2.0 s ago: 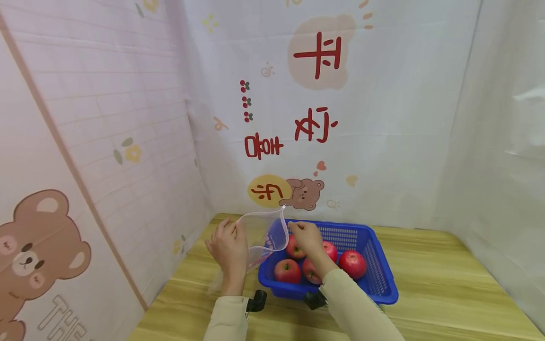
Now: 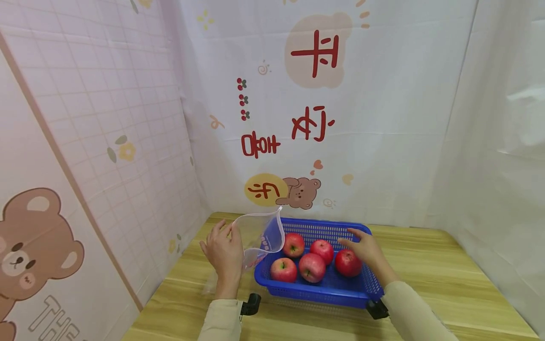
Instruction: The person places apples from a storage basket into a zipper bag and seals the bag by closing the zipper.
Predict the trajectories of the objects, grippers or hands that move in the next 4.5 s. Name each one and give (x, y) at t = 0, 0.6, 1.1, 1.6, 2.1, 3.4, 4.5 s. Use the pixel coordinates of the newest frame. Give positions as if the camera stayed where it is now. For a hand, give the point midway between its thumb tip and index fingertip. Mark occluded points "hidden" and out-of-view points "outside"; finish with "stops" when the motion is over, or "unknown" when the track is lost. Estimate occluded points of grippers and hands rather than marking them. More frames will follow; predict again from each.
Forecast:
red apple: (348, 263) (348, 263) (348, 263) (342, 264) (341, 266) (338, 249) (319, 239)
right hand: (345, 236) (343, 245) (344, 254) (343, 262) (341, 264) (339, 245) (321, 234)

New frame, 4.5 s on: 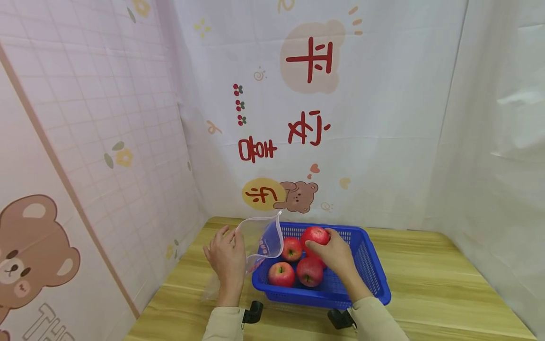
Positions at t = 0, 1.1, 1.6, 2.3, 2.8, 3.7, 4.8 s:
red apple: (316, 242) (289, 233) (279, 234) (269, 237) (264, 239) hidden hidden
right hand: (318, 237) (289, 228) (279, 229) (271, 233) (265, 238) (276, 232) (316, 245)

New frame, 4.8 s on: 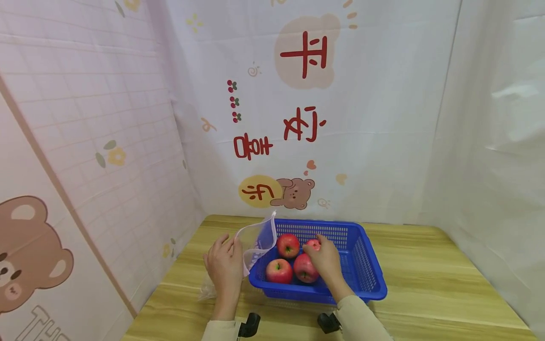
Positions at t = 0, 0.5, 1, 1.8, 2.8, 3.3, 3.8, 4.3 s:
pinkish red apple: (306, 268) (306, 268) (306, 268) (300, 267) (301, 268) (301, 270) (305, 258) (310, 250)
right hand: (313, 242) (314, 251) (313, 257) (308, 266) (307, 265) (306, 267) (309, 252) (313, 247)

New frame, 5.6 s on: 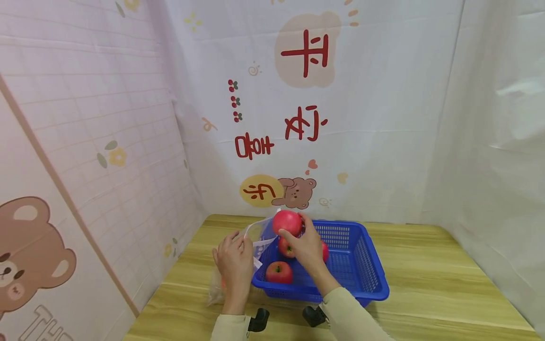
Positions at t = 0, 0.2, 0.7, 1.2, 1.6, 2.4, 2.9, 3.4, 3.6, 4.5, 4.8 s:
pinkish red apple: (287, 225) (282, 225) (272, 230) (264, 231) (258, 240) (245, 259) stops
left hand: (247, 238) (247, 237) (245, 234) (242, 233) (241, 233) (238, 235) (235, 239) stops
right hand: (290, 221) (284, 222) (273, 228) (265, 229) (268, 226) (284, 226) (289, 232) (289, 238) (288, 245) (286, 260) (285, 263)

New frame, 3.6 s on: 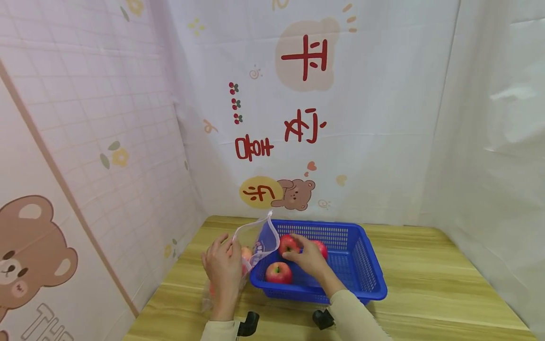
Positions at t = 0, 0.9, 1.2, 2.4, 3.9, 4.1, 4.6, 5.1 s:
red-yellow apple with stem: (278, 274) (278, 274) (278, 274) (276, 273) (286, 260) (288, 254) (293, 237) (290, 230)
right hand: (287, 246) (285, 260) (284, 263) (279, 272) (286, 259) (289, 250) (295, 234) (291, 226)

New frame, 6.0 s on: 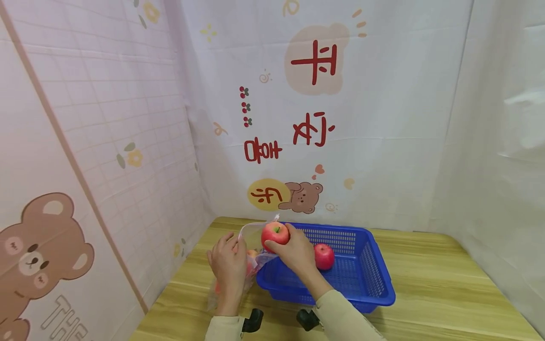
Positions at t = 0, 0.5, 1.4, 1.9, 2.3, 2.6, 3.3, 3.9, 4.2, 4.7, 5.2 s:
red-yellow apple with stem: (275, 236) (268, 237) (256, 244) (259, 245) (258, 246) (249, 263) (248, 266) stops
left hand: (242, 238) (241, 237) (239, 235) (239, 235) (237, 235) (231, 235) (235, 236) (241, 236) stops
right hand: (276, 234) (270, 235) (270, 224) (285, 233) (281, 247) (268, 229) (283, 237) (311, 228) (321, 215) (327, 211) (322, 233)

